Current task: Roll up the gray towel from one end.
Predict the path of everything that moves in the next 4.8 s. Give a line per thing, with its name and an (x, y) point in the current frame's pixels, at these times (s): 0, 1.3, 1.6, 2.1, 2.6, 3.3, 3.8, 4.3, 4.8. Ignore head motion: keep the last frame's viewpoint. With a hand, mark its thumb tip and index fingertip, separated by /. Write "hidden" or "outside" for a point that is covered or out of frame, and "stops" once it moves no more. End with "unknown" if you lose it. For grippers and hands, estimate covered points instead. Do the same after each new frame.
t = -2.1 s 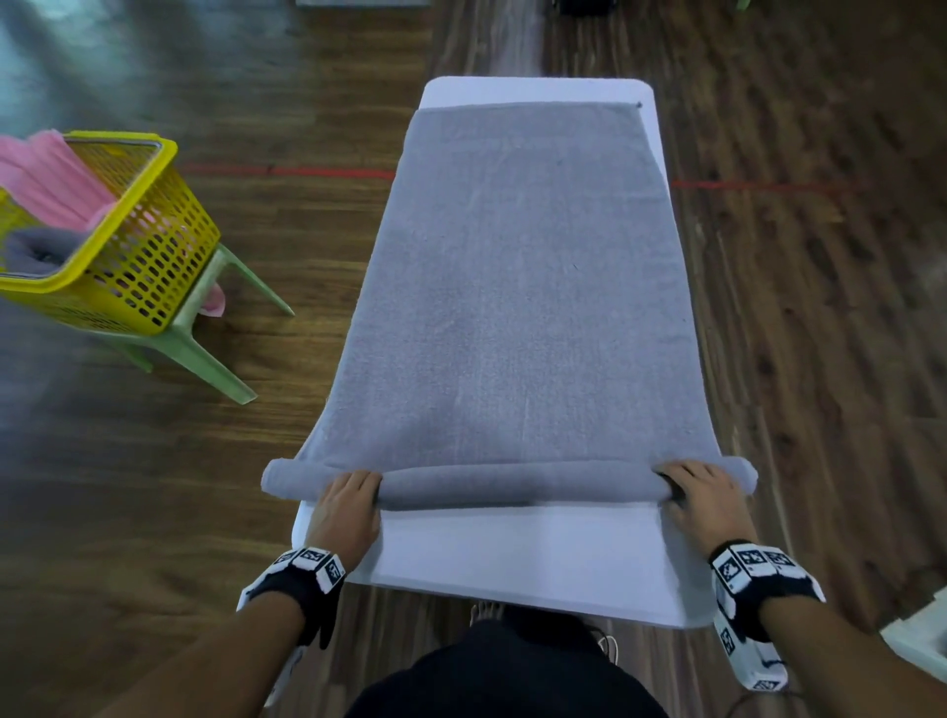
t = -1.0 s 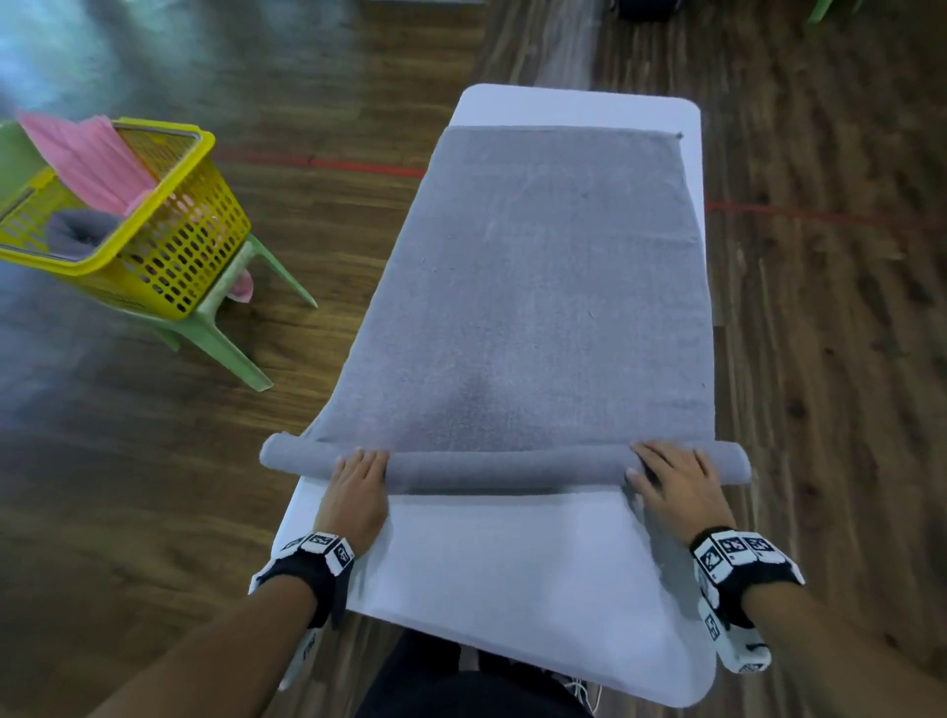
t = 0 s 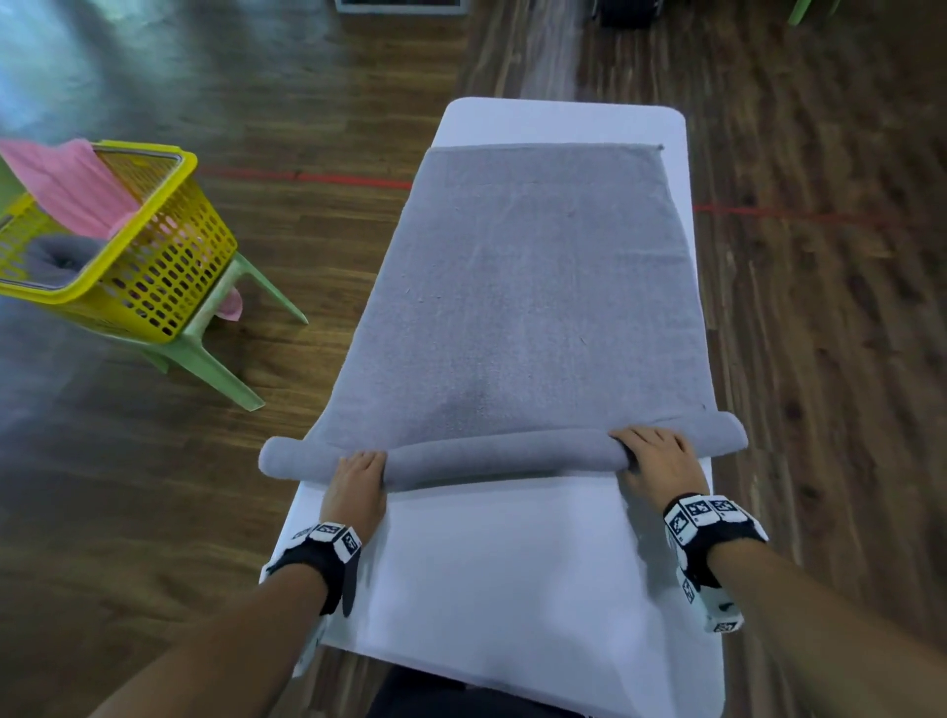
gray towel: (527, 314) (507, 442) (507, 434) (507, 421) (505, 429) (504, 430) (496, 454) (505, 458) (503, 464)
left hand: (372, 495)/(383, 469) (294, 614)/(320, 557) (316, 534)/(331, 510) (342, 564)/(339, 517) (325, 582)/(337, 544) (339, 516)/(349, 488) (314, 561)/(327, 538) (331, 565)/(344, 532) (341, 541)/(349, 507)
right hand: (626, 471)/(613, 437) (607, 717)/(614, 659) (633, 637)/(645, 595) (626, 615)/(646, 581) (632, 622)/(645, 579) (662, 564)/(655, 528) (628, 609)/(621, 576) (634, 609)/(639, 560) (648, 576)/(643, 549)

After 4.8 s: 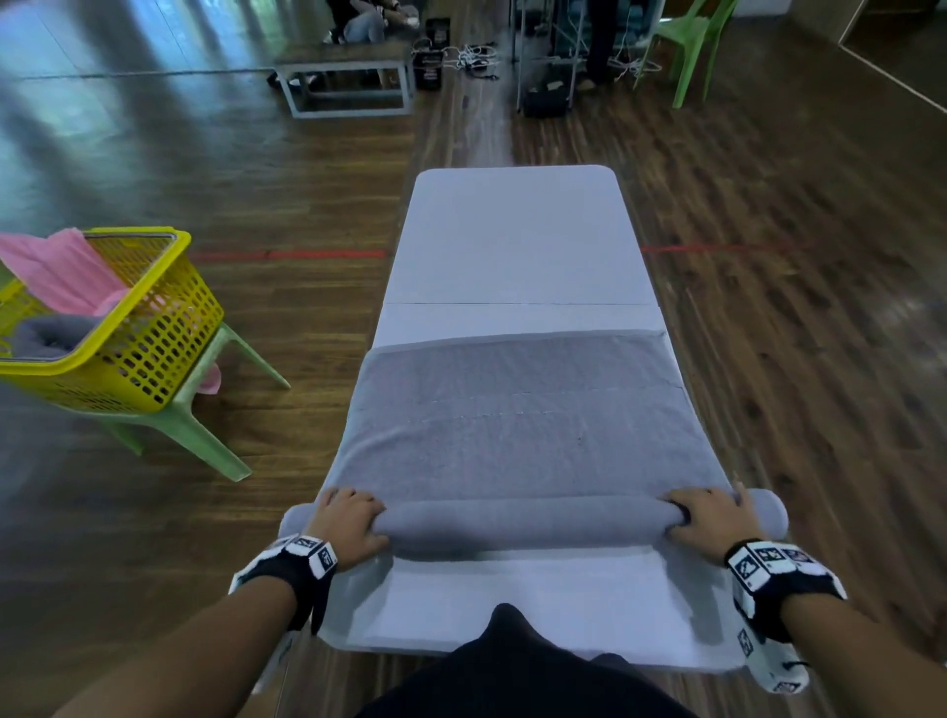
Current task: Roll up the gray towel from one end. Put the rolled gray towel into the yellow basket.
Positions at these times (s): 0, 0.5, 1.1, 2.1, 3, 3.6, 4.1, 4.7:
gray towel: (525, 447) (522, 456) (523, 463) (522, 495) (528, 482) (490, 454) hidden hidden
left hand: (389, 537)/(386, 513) (385, 505)/(383, 500) (389, 505)/(376, 471) (378, 556)/(381, 513) (511, 502)/(490, 512) (429, 583)/(439, 576) unknown
right hand: (669, 525)/(659, 505) (671, 509)/(661, 490) (648, 507)/(653, 474) (650, 540)/(640, 506) (542, 514)/(563, 504) (479, 481)/(517, 432) unknown

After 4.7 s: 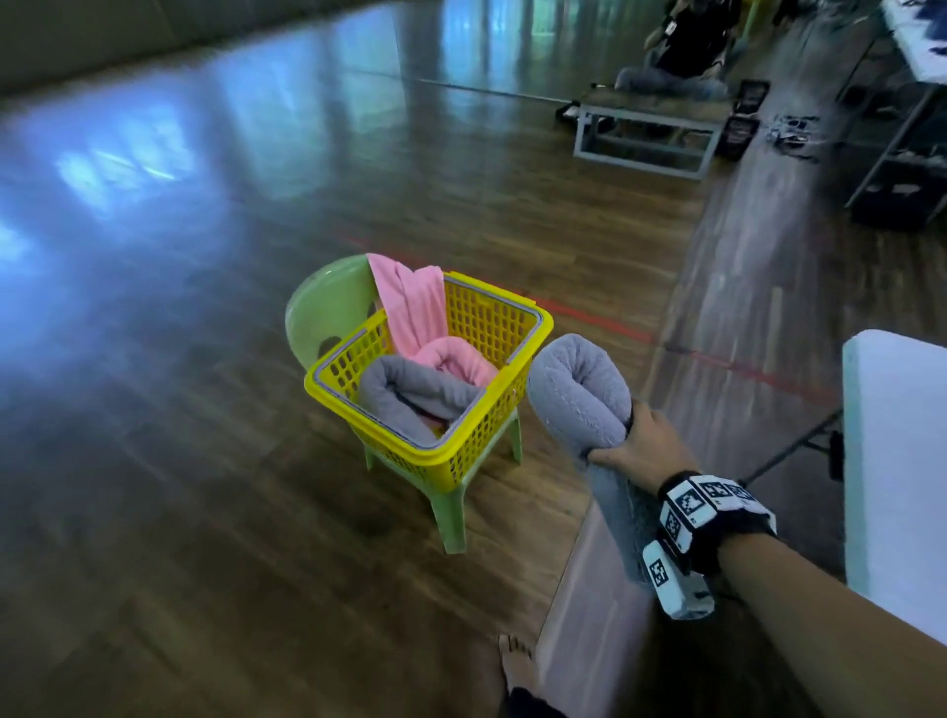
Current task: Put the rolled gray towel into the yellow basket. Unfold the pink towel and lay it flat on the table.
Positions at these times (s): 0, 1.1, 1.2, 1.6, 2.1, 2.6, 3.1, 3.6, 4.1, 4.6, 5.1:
pink towel: (411, 302) (411, 302) (411, 302) (404, 310) (420, 289) (452, 158) (611, 97) (789, 127) (773, 143) (758, 155) (734, 164)

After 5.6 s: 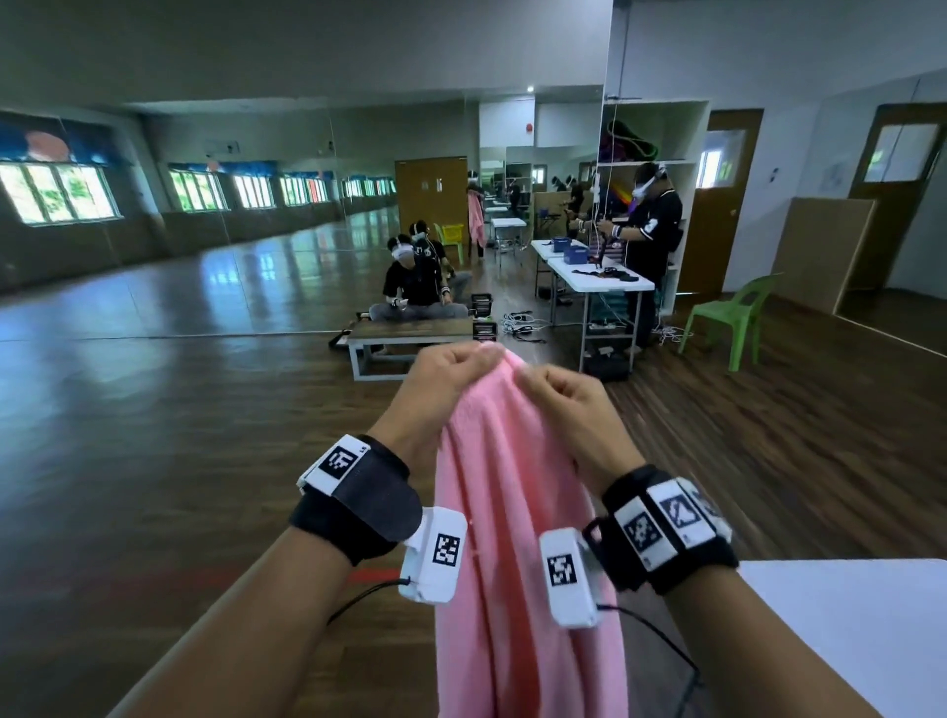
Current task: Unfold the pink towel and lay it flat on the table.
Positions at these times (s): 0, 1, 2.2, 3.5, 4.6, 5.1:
pink towel: (515, 540) (505, 562) (523, 579) (498, 556) (498, 573) (507, 572)
left hand: (501, 348)/(508, 371) (526, 388)/(532, 404) (532, 405)/(528, 426) (499, 405)/(504, 410) (518, 393)/(505, 427) (519, 416)/(521, 425)
right hand: (516, 378)/(520, 407) (532, 365)/(533, 391) (521, 379)/(524, 409) (535, 386)/(535, 407) (518, 394)/(510, 393) (517, 418)/(510, 417)

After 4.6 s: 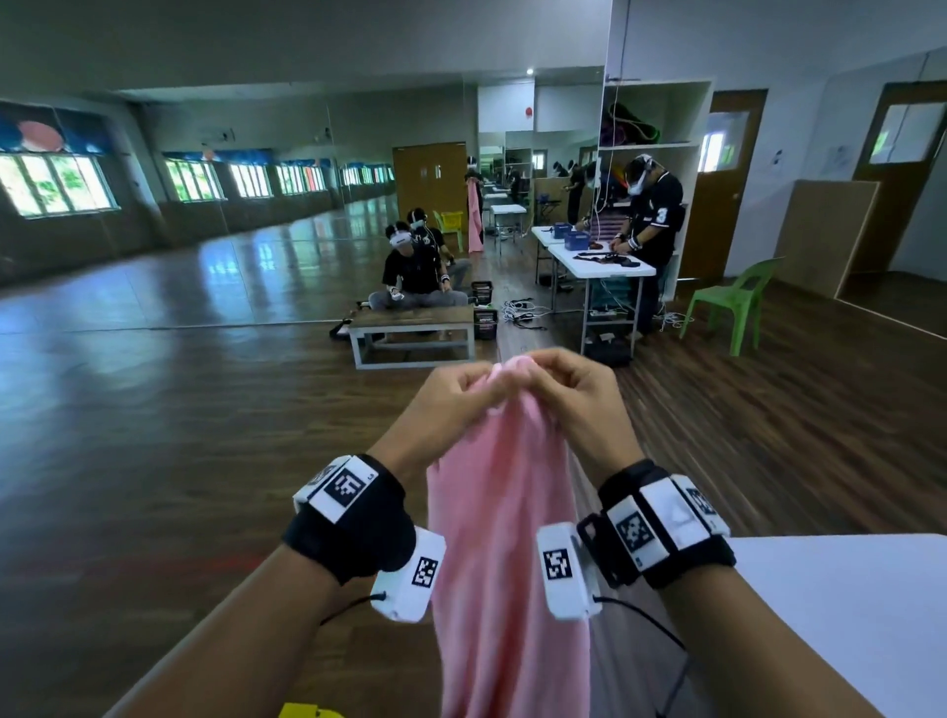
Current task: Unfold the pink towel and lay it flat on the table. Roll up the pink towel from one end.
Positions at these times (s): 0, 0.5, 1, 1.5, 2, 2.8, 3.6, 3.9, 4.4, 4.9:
pink towel: (506, 540) (515, 540) (519, 525) (571, 538) (566, 552) (654, 392) (781, 444) (882, 613) outside outside
left hand: (524, 368)/(511, 402) (525, 391)/(527, 399) (489, 352)/(480, 369) (553, 382)/(552, 385) (549, 413)/(540, 422) (644, 301)/(638, 316) (708, 429)/(694, 441) outside outside/(910, 716) unknown
right hand: (523, 370)/(515, 369) (523, 393)/(516, 393) (541, 419)/(534, 419) (616, 437)/(603, 431) (647, 477)/(642, 494) (709, 289)/(704, 290) outside/(942, 422) outside outside outside

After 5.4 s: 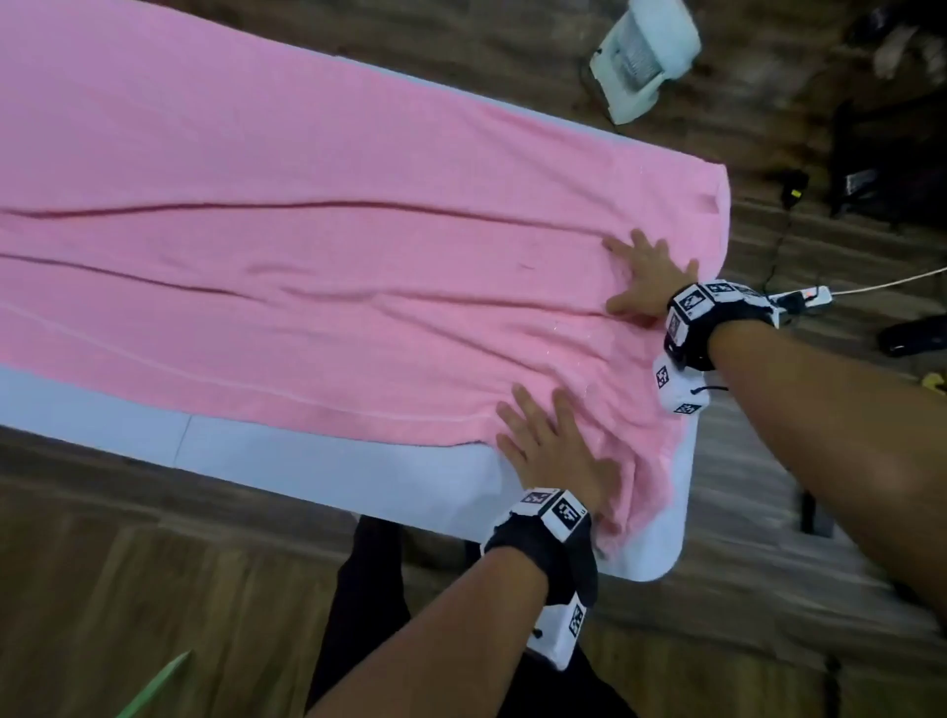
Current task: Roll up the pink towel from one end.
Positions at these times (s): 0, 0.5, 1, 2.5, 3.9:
pink towel: (340, 244) (299, 255) (283, 269) (162, 245) outside
left hand: (612, 455)/(553, 384) (367, 430)/(387, 404) (357, 425)/(365, 414) (15, 360)/(62, 328) outside
right hand: (610, 310)/(608, 240) (580, 494)/(581, 465) (605, 532)/(597, 517) (116, 405)/(133, 387) outside

